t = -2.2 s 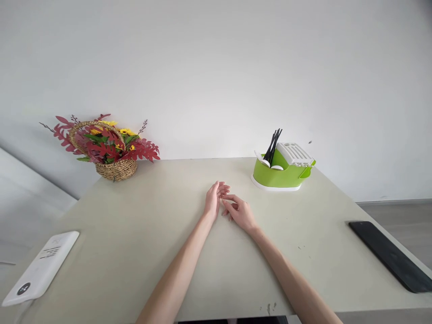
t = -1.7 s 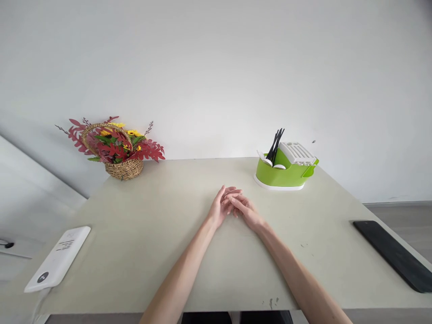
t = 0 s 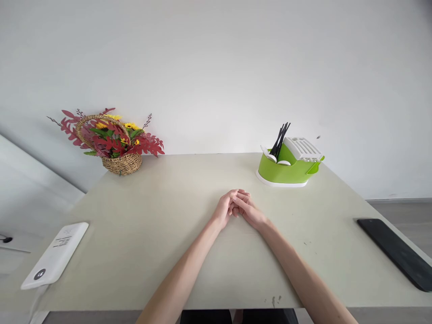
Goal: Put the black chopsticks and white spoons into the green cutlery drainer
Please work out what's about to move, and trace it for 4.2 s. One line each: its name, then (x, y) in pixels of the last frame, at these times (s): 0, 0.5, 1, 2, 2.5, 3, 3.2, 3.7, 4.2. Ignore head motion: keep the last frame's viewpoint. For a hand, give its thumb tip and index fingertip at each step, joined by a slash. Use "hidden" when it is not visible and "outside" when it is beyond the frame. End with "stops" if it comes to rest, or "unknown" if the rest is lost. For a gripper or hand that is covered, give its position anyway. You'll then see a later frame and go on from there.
green cutlery drainer: (289, 167) (289, 167) (289, 167) (290, 168) (289, 168) (280, 167) (274, 167) (252, 169) (239, 173)
bunch of black chopsticks: (279, 141) (279, 141) (279, 141) (279, 141) (279, 141) (269, 142) (264, 142) (239, 146) (226, 150)
bunch of white spoons: (273, 157) (273, 157) (273, 157) (273, 157) (273, 157) (262, 156) (256, 157) (231, 161) (215, 165)
left hand: (237, 190)/(246, 193) (235, 189)/(243, 192) (236, 187)/(240, 187) (236, 189)/(238, 189) (247, 195)/(249, 195) (254, 200)/(256, 202) (246, 194)/(247, 195) (212, 179)/(211, 180) (206, 178)/(207, 177)
right hand: (232, 196)/(230, 205) (231, 197)/(228, 204) (265, 181)/(264, 186) (288, 186)/(310, 174) (287, 188)/(307, 174) (282, 188)/(296, 173) (277, 188)/(290, 172) (260, 191)/(266, 174) (249, 193)/(253, 179)

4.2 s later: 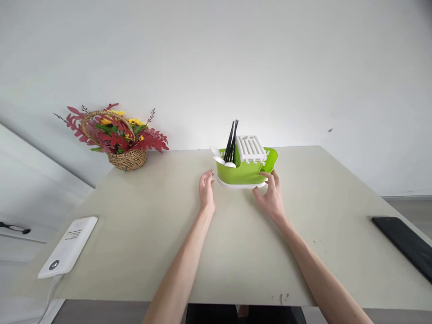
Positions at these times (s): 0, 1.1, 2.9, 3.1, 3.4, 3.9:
green cutlery drainer: (244, 168) (239, 175) (238, 185) stops
bunch of black chopsticks: (231, 144) (224, 151) (219, 160) stops
bunch of white spoons: (220, 159) (211, 167) (208, 178) stops
left hand: (211, 174)/(211, 172) (204, 174)/(210, 170) (179, 169)/(186, 165) (188, 136)/(189, 131) (234, 133)/(216, 129) (231, 139)/(230, 144)
right hand: (255, 188)/(259, 174) (254, 188)/(254, 186) (257, 187)/(265, 174) (267, 183)/(272, 175) (278, 181)/(277, 180) (276, 181)/(275, 181)

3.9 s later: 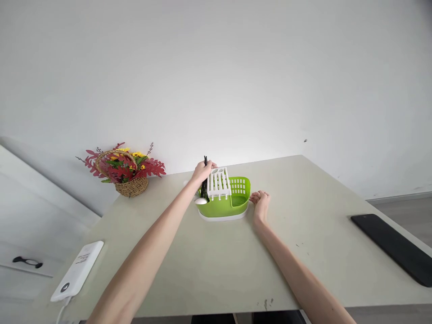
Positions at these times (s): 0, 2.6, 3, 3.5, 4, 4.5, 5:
bunch of black chopsticks: (205, 181) (146, 242) (144, 245) (141, 241) stops
left hand: (215, 162)/(214, 165) (167, 212)/(166, 211) (169, 213)/(167, 211) (196, 205)/(190, 189) (205, 198)/(204, 197) (207, 194)/(206, 185) (205, 193)/(205, 192)

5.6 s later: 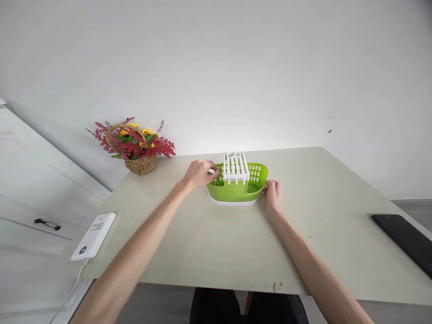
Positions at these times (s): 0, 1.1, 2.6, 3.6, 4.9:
bunch of white spoons: (211, 171) (209, 160) (178, 214) (181, 219) (183, 217)
left hand: (216, 170)/(215, 175) (205, 129)/(201, 142) (194, 193)/(184, 200) (198, 197)/(185, 203) (215, 166)/(214, 162)

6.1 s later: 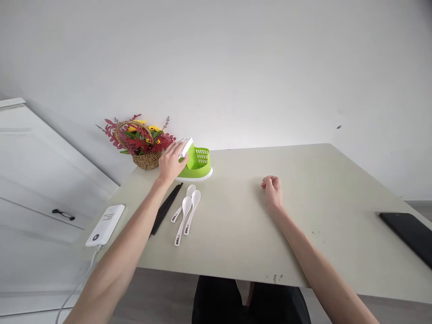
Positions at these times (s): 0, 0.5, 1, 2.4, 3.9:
left hand: (187, 155)/(187, 143) (185, 163)/(183, 154) (231, 249)/(235, 230) (229, 247)/(234, 233) (229, 246)/(233, 233)
right hand: (265, 179)/(266, 180) (256, 183)/(258, 184) (253, 209)/(255, 210) (265, 229)/(263, 233) (263, 230)/(262, 233)

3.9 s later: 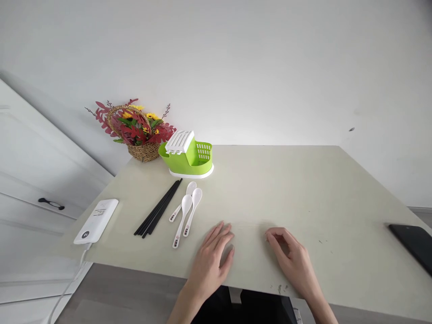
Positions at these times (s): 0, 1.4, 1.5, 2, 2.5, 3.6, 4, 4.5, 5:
left hand: (232, 251)/(238, 238) (232, 252)/(238, 239) (232, 253)/(238, 240) (232, 253)/(238, 240) (231, 252)/(238, 240) (232, 253)/(239, 240) (177, 232)/(182, 226) (164, 225)/(147, 213) (159, 223)/(151, 219)

